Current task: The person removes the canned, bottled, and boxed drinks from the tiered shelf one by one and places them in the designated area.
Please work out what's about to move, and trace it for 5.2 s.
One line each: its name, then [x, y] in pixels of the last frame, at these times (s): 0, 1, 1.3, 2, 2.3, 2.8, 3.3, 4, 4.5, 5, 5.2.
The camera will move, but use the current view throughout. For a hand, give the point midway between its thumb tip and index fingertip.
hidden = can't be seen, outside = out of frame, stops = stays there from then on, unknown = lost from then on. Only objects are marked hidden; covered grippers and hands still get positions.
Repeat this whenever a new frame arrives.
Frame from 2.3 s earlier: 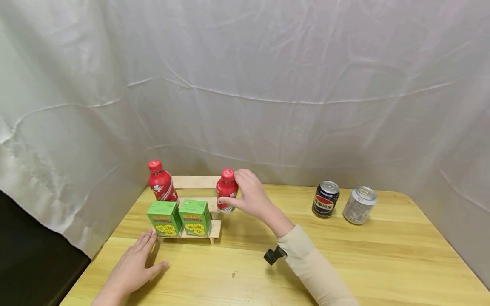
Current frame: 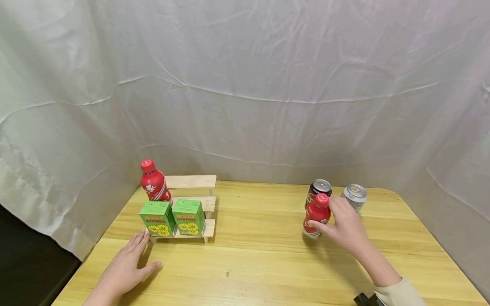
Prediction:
red drink bottle: [316, 216] [352, 219] [359, 220] [362, 220] stops
right hand: [317, 215] [352, 219] [359, 220] [363, 218] [364, 213] [367, 214] [372, 202] [338, 184] [297, 180] [260, 178] [246, 177]

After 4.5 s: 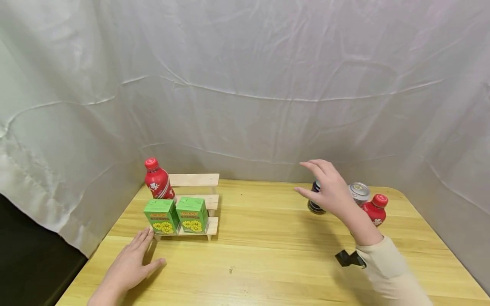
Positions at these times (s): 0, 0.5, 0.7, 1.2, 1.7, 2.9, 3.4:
right hand: [300, 177] [263, 176] [248, 175] [216, 175] [186, 174] [159, 179] [157, 179]

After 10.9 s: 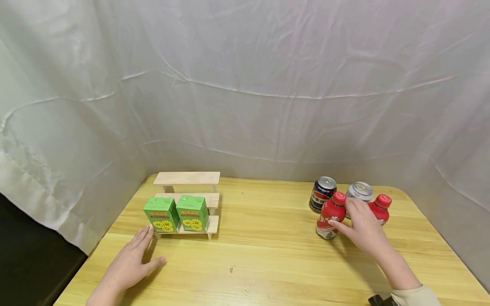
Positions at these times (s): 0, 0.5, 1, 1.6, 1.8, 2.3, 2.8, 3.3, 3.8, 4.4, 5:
right hand: [337, 213] [338, 205] [316, 196] [276, 202] [265, 204] [238, 205] [221, 201] [203, 203] [193, 205] [191, 211] [197, 212]

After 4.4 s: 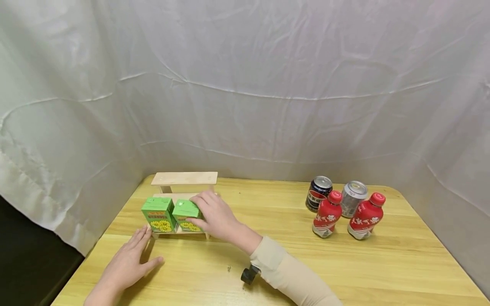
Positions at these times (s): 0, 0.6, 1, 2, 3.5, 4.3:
green drink carton: [189, 216] [194, 217] [213, 219] [274, 236] [363, 244] [380, 248]
right hand: [190, 210] [195, 211] [213, 213] [273, 231] [364, 243] [385, 244]

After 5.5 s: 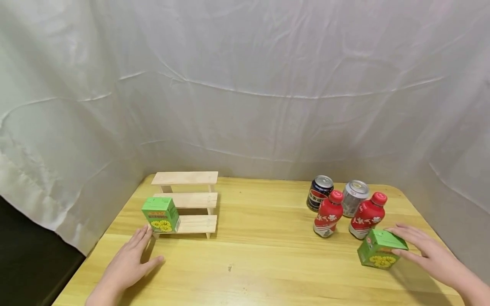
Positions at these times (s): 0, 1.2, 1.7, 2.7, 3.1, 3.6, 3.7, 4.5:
right hand: [390, 238] [347, 230] [302, 229] [230, 223] [214, 213] [195, 204] [189, 203] [167, 205]

